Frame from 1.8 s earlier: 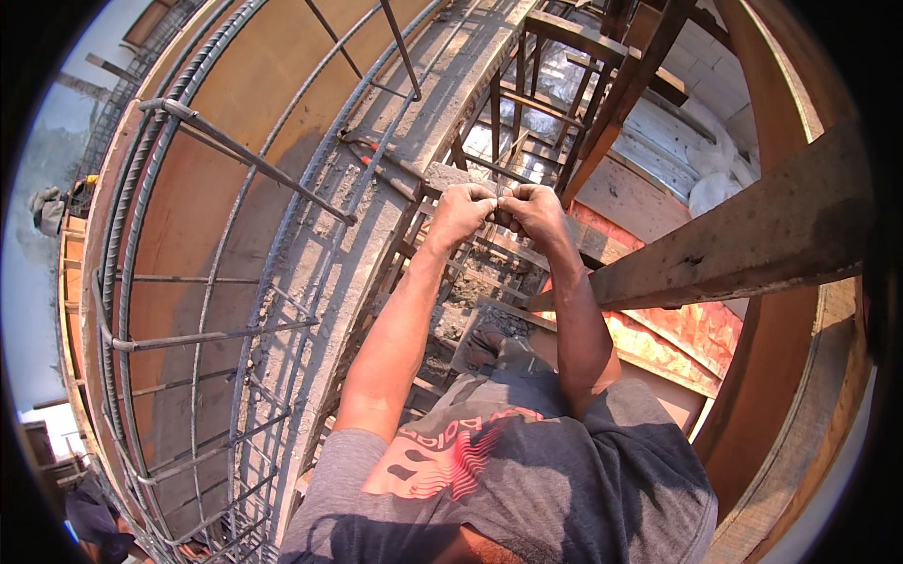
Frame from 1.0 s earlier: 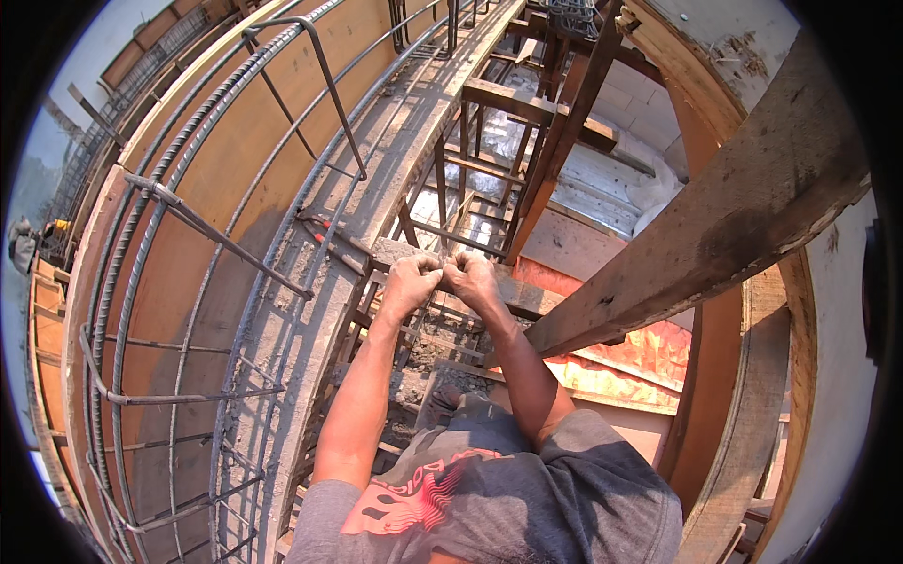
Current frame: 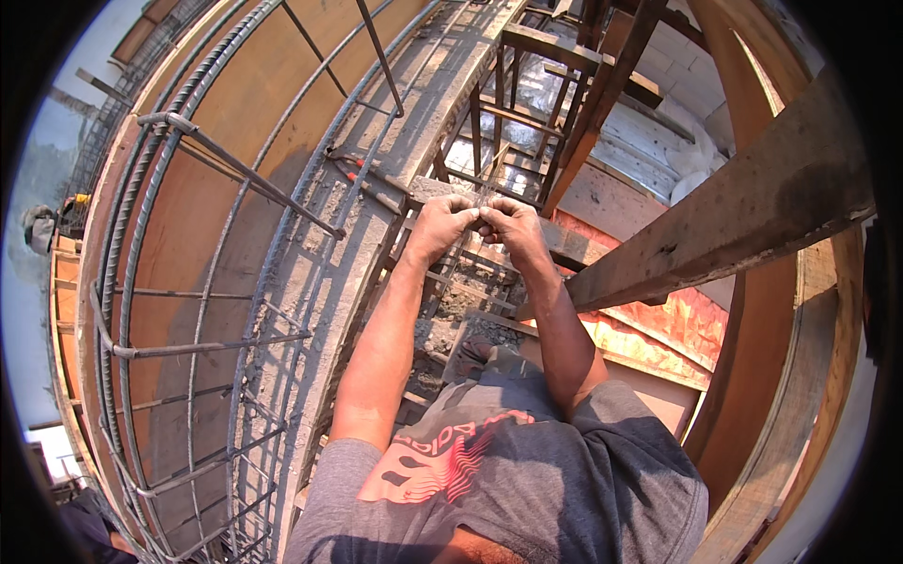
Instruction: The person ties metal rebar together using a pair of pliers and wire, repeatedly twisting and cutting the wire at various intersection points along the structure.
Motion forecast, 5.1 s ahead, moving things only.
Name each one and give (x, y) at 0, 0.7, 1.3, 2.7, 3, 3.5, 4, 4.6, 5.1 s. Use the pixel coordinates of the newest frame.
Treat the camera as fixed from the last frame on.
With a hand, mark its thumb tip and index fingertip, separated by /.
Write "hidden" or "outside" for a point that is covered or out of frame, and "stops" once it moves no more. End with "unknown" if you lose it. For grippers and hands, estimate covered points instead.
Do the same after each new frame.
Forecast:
thin metal tie wire: (481, 210) (496, 212) (421, 315) (401, 309) (371, 328) (357, 336) (335, 334) (333, 337) (49, 159)
left hand: (475, 212)/(474, 213) (485, 213)/(480, 210) (439, 304)/(453, 260) (344, 319)/(375, 313) (369, 333)/(399, 328) (347, 347)/(377, 340) (326, 343)/(361, 341) (305, 329)/(327, 332) unknown
right hand: (482, 208)/(481, 212) (514, 213)/(503, 219) (453, 351)/(439, 340) (462, 295)/(449, 267) (355, 300)/(338, 227) (346, 317)/(315, 291) (348, 331)/(315, 300) (350, 360)/(313, 296) (236, 119)/(189, 103)

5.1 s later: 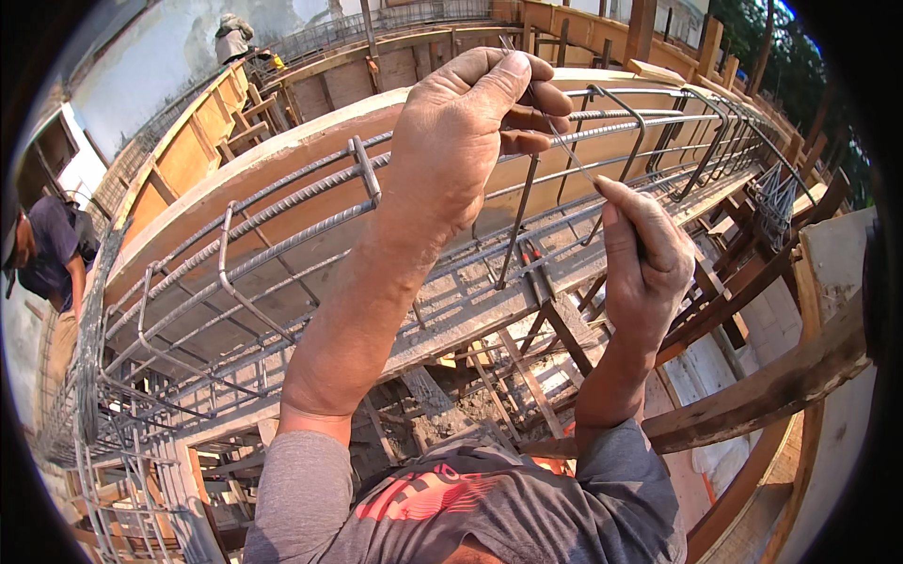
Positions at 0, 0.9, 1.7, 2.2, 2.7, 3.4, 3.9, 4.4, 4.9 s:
thin metal tie wire: (528, 87) (445, 107) (467, 87) (482, 83) (484, 101) stops
left hand: (501, 57)/(536, 76) (459, 86)/(438, 127) (442, 87)/(436, 81) (481, 71)/(484, 45) (462, 105)/(494, 90) (494, 101)/(506, 91) (454, 132)/(472, 123) (467, 112)/(473, 110) (464, 115)/(466, 116)
right hand: (607, 205)/(603, 178) (516, 106)/(507, 103) (500, 112)/(501, 111) (497, 114)/(494, 110) (498, 111)/(494, 107) (498, 114)/(493, 108) (501, 113)/(498, 110) stops

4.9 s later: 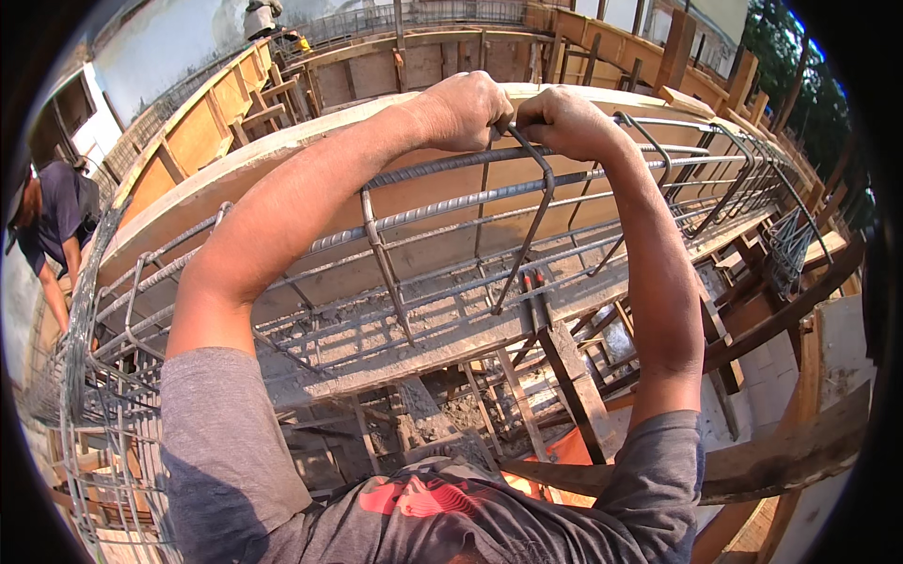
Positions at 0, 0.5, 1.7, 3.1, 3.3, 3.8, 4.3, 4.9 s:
thin metal tie wire: (512, 123) (506, 124) (507, 123) (517, 118) (502, 111) (497, 103) (499, 100) (518, 107)
left hand: (485, 130)/(487, 131) (497, 119)/(491, 119) (498, 123)/(494, 124) (509, 116)/(503, 114) (505, 104)/(501, 109) (497, 89)/(492, 90) (510, 90)/(509, 97) (511, 118)/(507, 101)
right hand: (529, 132)/(528, 126) (513, 132)/(517, 129) (521, 133)/(531, 130) (527, 138)/(508, 125) (527, 129)/(506, 106) (539, 112)/(529, 101) (507, 78)/(500, 72) (539, 114)/(542, 104)

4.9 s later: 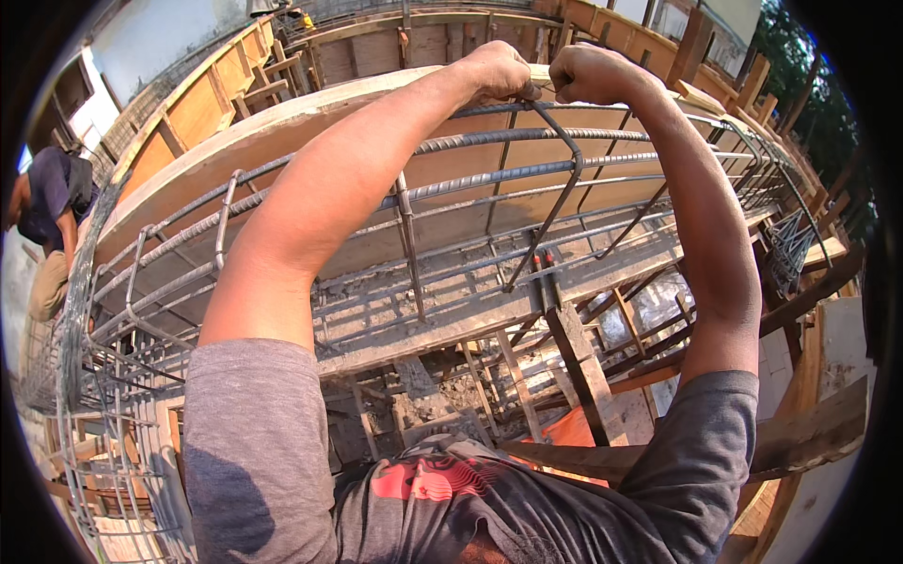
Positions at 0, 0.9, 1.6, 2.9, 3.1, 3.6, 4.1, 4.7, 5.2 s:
pliers with red-banded handles: (545, 274) (545, 274) (552, 271) (611, 83) (603, 74) (585, 56) (577, 48) (559, 36) (580, 42)
left hand: (533, 97)/(529, 81) (515, 210)/(512, 201) (523, 95)/(535, 111) (526, 94)/(539, 118) (527, 94)/(541, 120) (522, 94)/(535, 123) (530, 93)/(545, 120) (526, 90)/(538, 115) (535, 94)/(546, 123)
right hand: (562, 96)/(566, 86) (630, 261)/(627, 251) (547, 291)/(561, 289) (674, 76)/(657, 69) (658, 55)/(639, 45) (646, 50)/(627, 37) (601, 7)/outside outside outside

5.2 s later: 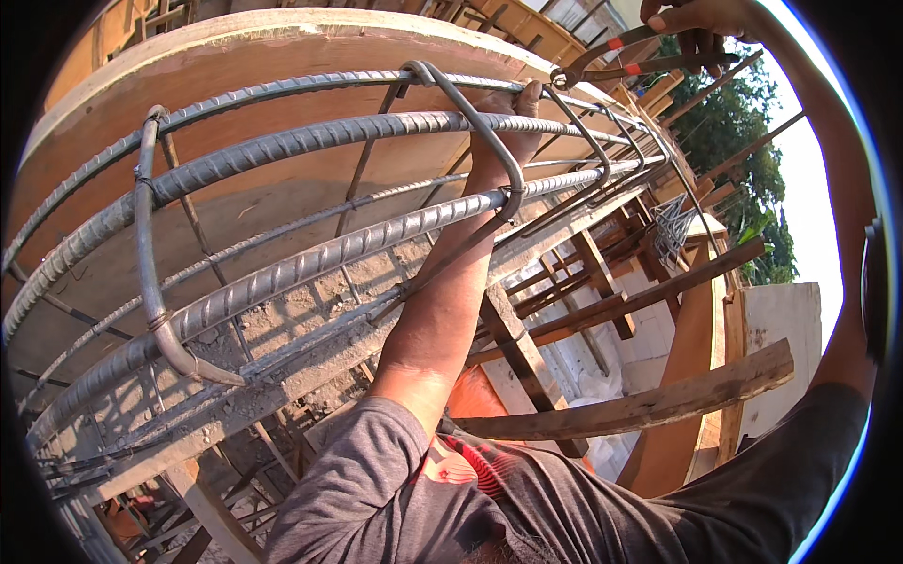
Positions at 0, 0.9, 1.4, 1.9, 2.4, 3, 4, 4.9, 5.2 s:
pliers with red-banded handles: (618, 59) (620, 88) (612, 76) (596, 64) (601, 88) (562, 52) (588, 21) (569, 17) (575, 34)
thin metal tie wire: (550, 85) (550, 85) (550, 85) (550, 85) (550, 85) (550, 85) (538, 143) (577, 97) (577, 97)
left hand: (540, 84)/(527, 111) (539, 79)/(522, 110) (540, 80)/(523, 110) (539, 80)/(523, 105) (539, 84)/(523, 105) (605, 197)/(580, 173) (630, 49)/(610, 50) (622, 41)/(610, 40) (638, 57)/(626, 52)
right hand: (670, 42)/(651, 20) (681, 106)/(663, 61) (673, 70)/(643, 43) (666, 57)/(633, 45) (675, 99)/(666, 79) (637, 56)/(637, 41) (693, 13)/outside outside outside

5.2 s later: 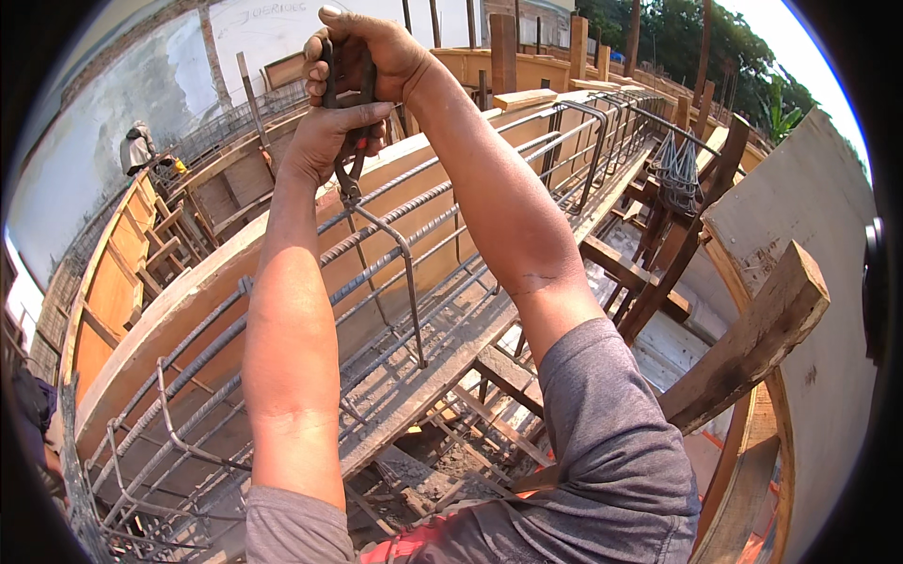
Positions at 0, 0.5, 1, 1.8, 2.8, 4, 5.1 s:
pliers with red-banded handles: (350, 134) (361, 125) (524, 352) (464, 468) (468, 454) (451, 327) (451, 327)
thin metal tie wire: (350, 206) (350, 206) (412, 361) (467, 474) (434, 515) (426, 476) (450, 472)
left hand: (385, 107)/(382, 110) (405, 110)/(393, 109) (526, 387)/(523, 343) (465, 485)/(453, 487) (427, 514)/(417, 520) (426, 475)/(426, 488) (428, 489)/(407, 471)
right hand: (326, 17)/(308, 55) (344, 14)/(343, 48) (579, 286)/(529, 319) (469, 431)/(473, 433) (468, 478)/(470, 467) (445, 480)/(433, 470) (489, 455)/(487, 448)

